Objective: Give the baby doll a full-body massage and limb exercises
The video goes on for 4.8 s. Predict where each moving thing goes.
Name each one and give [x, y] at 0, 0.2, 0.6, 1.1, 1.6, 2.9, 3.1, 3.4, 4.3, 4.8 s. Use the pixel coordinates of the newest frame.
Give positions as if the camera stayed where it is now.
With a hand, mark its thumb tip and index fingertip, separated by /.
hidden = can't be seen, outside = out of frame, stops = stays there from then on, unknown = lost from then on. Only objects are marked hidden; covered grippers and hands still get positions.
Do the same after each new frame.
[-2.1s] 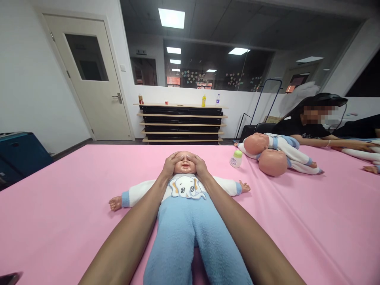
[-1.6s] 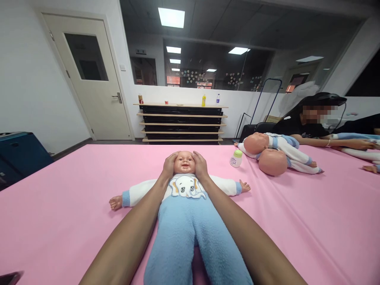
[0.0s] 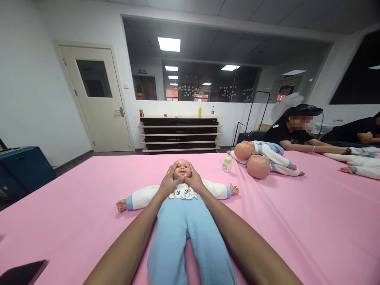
left hand: [184, 177]/[178, 163] [184, 179]/[177, 163] [179, 174]/[176, 162] [181, 176]/[177, 163] [176, 170]/[177, 162] [177, 170]/[177, 163] [176, 170]/[176, 163] [181, 175]/[177, 162] [177, 170]/[177, 162] [180, 173]/[176, 162]
right hand: [182, 176]/[191, 162] [183, 176]/[191, 162] [184, 175]/[189, 162] [183, 176]/[189, 162] [190, 168]/[190, 162] [187, 171]/[189, 162] [190, 169]/[189, 162] [184, 175]/[190, 162] stops

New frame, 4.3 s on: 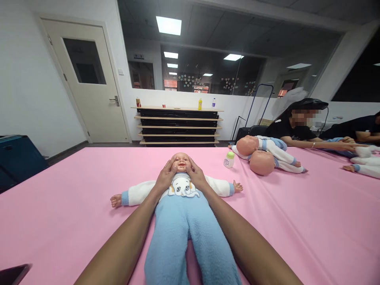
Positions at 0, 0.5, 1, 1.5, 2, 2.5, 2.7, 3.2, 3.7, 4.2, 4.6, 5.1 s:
left hand: [177, 166]/[176, 157] [180, 168]/[176, 156] [179, 168]/[176, 157] [171, 163]/[175, 157] [180, 170]/[175, 157] [181, 170]/[175, 157] [179, 168]/[175, 158] [182, 172]/[175, 157] [173, 164]/[175, 158] [179, 169]/[175, 158] [180, 171]/[175, 158] [177, 166]/[175, 157]

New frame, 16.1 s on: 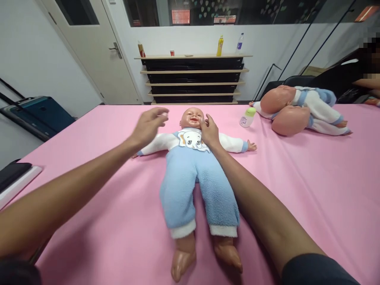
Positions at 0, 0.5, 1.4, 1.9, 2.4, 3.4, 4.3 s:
right hand: [203, 118]/[207, 114] [203, 119]/[207, 115] [202, 119]/[205, 115] [195, 122]/[202, 112] [195, 125]/[204, 112] [197, 123]/[204, 113] [200, 120]/[203, 113]

